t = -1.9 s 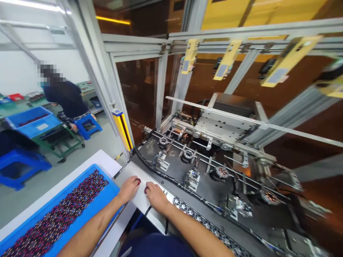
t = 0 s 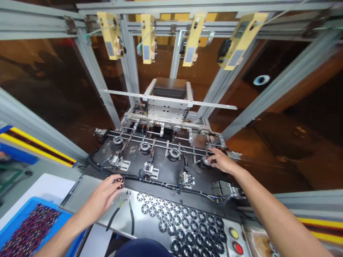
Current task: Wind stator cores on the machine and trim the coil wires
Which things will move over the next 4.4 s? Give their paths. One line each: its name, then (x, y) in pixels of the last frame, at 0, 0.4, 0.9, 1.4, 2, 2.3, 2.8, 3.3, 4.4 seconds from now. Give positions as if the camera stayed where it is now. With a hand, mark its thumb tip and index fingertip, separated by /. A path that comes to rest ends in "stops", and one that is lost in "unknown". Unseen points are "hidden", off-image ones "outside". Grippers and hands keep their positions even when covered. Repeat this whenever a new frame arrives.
wound stator with red coils: (120, 183) (85, 209) (87, 207) stops
wound stator with red coils: (210, 160) (166, 179) (99, 210) (100, 208) stops
bare metal stator core: hidden hidden hidden (168, 249) (149, 233) (141, 223) (112, 233) (109, 230) (115, 139)
left hand: (120, 189)/(124, 185) (89, 206)/(89, 202) (89, 211)/(93, 200) (105, 208)/(108, 199) (116, 221)/(120, 209) (118, 233)/(122, 222) (108, 226)/(121, 211) (108, 230)/(120, 212) (109, 199)/(116, 198)

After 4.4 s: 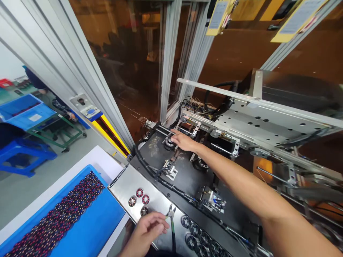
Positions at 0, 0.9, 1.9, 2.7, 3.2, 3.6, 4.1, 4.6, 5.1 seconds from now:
bare metal stator core: hidden hidden hidden outside outside outside outside outside (203, 163)
left hand: (163, 222)/(166, 219) (170, 231)/(172, 227) (185, 255)/(194, 250) outside outside outside outside outside outside/(182, 256)
right hand: (167, 141)/(166, 137) (167, 144)/(166, 140) outside outside outside outside outside outside (201, 164)/(199, 159)

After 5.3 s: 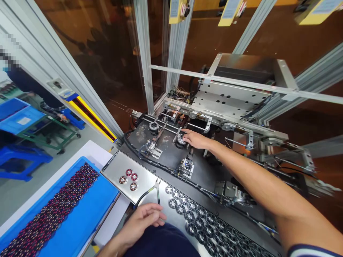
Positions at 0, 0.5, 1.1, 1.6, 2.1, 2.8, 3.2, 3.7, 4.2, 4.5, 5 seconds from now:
bare metal stator core: hidden hidden hidden outside outside outside (229, 157) (221, 156) stops
bare metal stator core: hidden hidden hidden hidden hidden hidden hidden hidden hidden outside (201, 256)
left hand: (159, 210)/(163, 210) (158, 215)/(161, 215) (176, 244)/(175, 240) outside outside outside (178, 230)/(176, 211) (174, 228)/(172, 217) (177, 237)/(176, 227) (184, 247)/(185, 241) (177, 255)/(181, 251)
right hand: (180, 140)/(178, 137) (178, 140)/(177, 137) (248, 223)/(246, 206) outside outside outside (229, 158)/(228, 164) (219, 157)/(217, 153) (227, 159)/(227, 154) outside outside/(199, 254)

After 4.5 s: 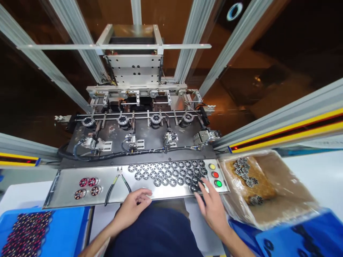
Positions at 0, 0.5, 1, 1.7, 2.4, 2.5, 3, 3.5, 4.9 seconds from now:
bare metal stator core: (196, 187) (165, 196) (152, 200) (137, 204) (145, 170) (165, 124) (188, 115) (187, 115) hidden
left hand: (150, 198)/(152, 194) (149, 207)/(153, 203) (144, 199)/(149, 191) (142, 200)/(149, 185) (142, 193)/(143, 176) (137, 187)/(139, 176) (133, 184)/(135, 181) (135, 185)/(137, 182) (130, 185)/(133, 182)
right hand: (198, 191)/(197, 179) (163, 206)/(165, 193) (156, 198)/(153, 191) (147, 205)/(144, 196) (154, 170)/(155, 181) (170, 131)/(167, 138) (189, 117)/(187, 114) (187, 117)/(185, 113) (155, 119)/(143, 119)

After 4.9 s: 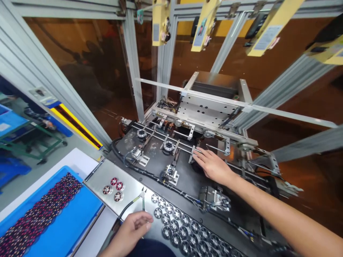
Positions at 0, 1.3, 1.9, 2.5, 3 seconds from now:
green-handled wire cutters: (139, 201) (139, 205) (192, 159) (178, 151) (181, 144)
left hand: (152, 223)/(153, 220) (132, 215)/(129, 218) (148, 241)/(149, 230) (136, 231)/(139, 228) (135, 228)/(137, 226)
right hand: (204, 164)/(189, 156) (136, 220)/(137, 210) (191, 175)/(186, 154) (185, 156)/(174, 145) (185, 155)/(175, 143)

